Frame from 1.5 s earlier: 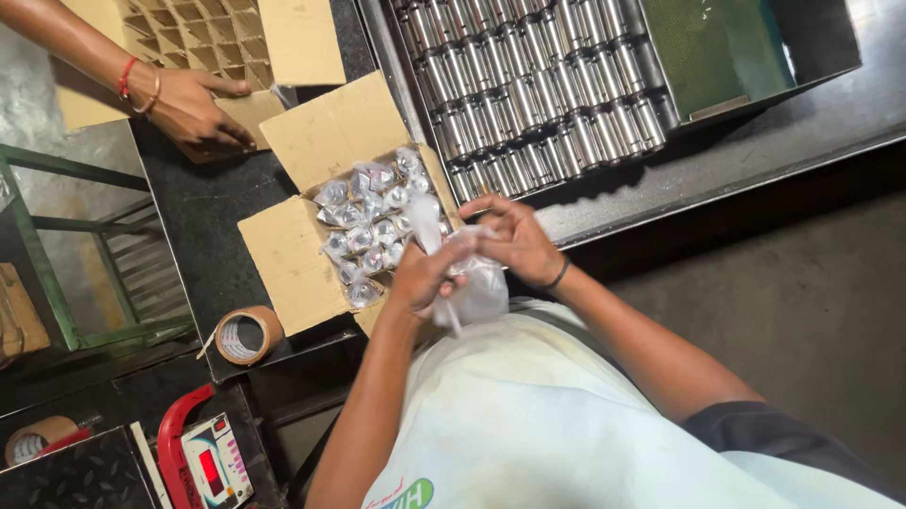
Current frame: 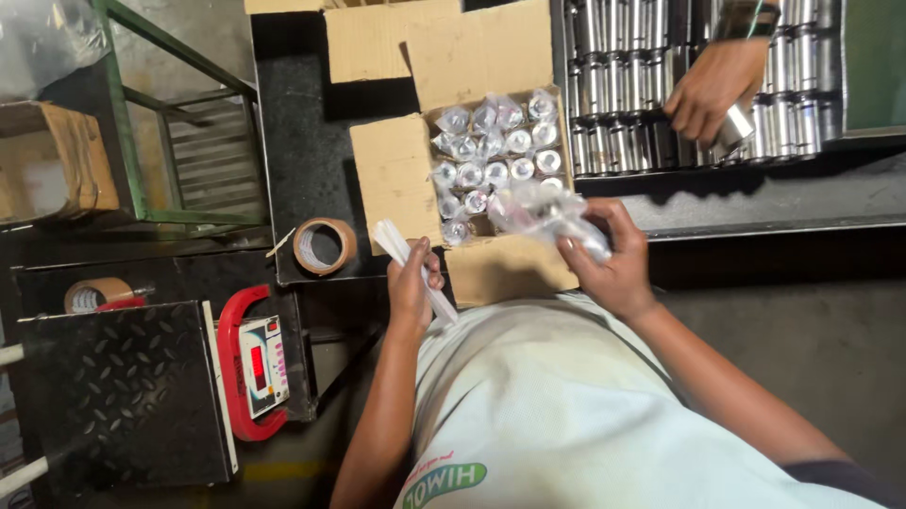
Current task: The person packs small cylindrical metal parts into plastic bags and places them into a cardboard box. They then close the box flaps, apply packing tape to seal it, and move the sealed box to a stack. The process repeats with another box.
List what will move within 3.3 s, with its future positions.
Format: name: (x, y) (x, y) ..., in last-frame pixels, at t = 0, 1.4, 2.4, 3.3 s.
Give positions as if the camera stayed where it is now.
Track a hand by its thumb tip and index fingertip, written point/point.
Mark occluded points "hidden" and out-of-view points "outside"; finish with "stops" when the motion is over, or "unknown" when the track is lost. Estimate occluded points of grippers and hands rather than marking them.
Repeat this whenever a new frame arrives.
bunch of clear plastic bags: (412, 269) (474, 193) (456, 240) (447, 235)
clear plastic bag: hidden (502, 195) (515, 242) (460, 155)
shiny metal cylinder: hidden hidden (527, 249) (461, 158)
left hand: (428, 242)/(430, 250) (494, 195)/(481, 190) (475, 208)/(480, 215) (459, 244)/(438, 236)
right hand: (556, 245)/(564, 220) (619, 162)/(650, 130) (520, 225)/(503, 220) (436, 163)/(424, 145)

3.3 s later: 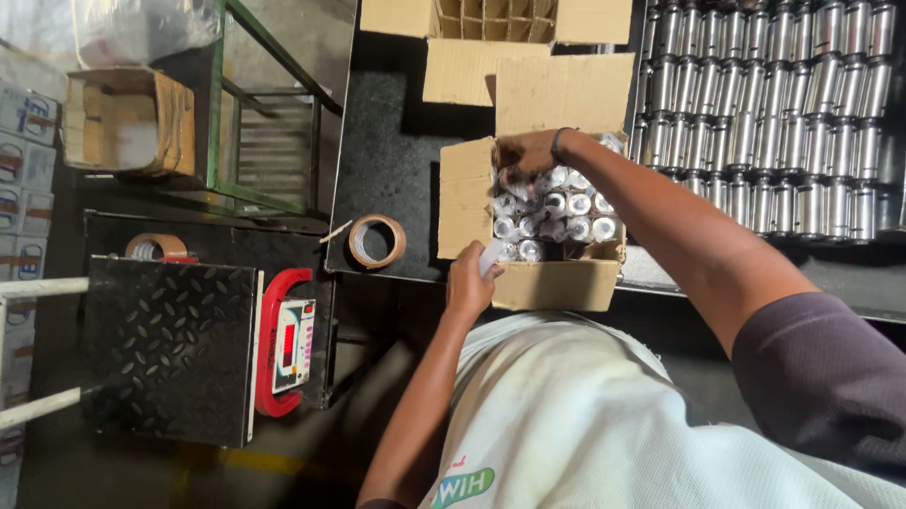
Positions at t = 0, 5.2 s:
left hand: (501, 267)/(483, 255) (591, 465)/(577, 441)
right hand: (496, 187)/(487, 169) (576, 228)/(575, 236)

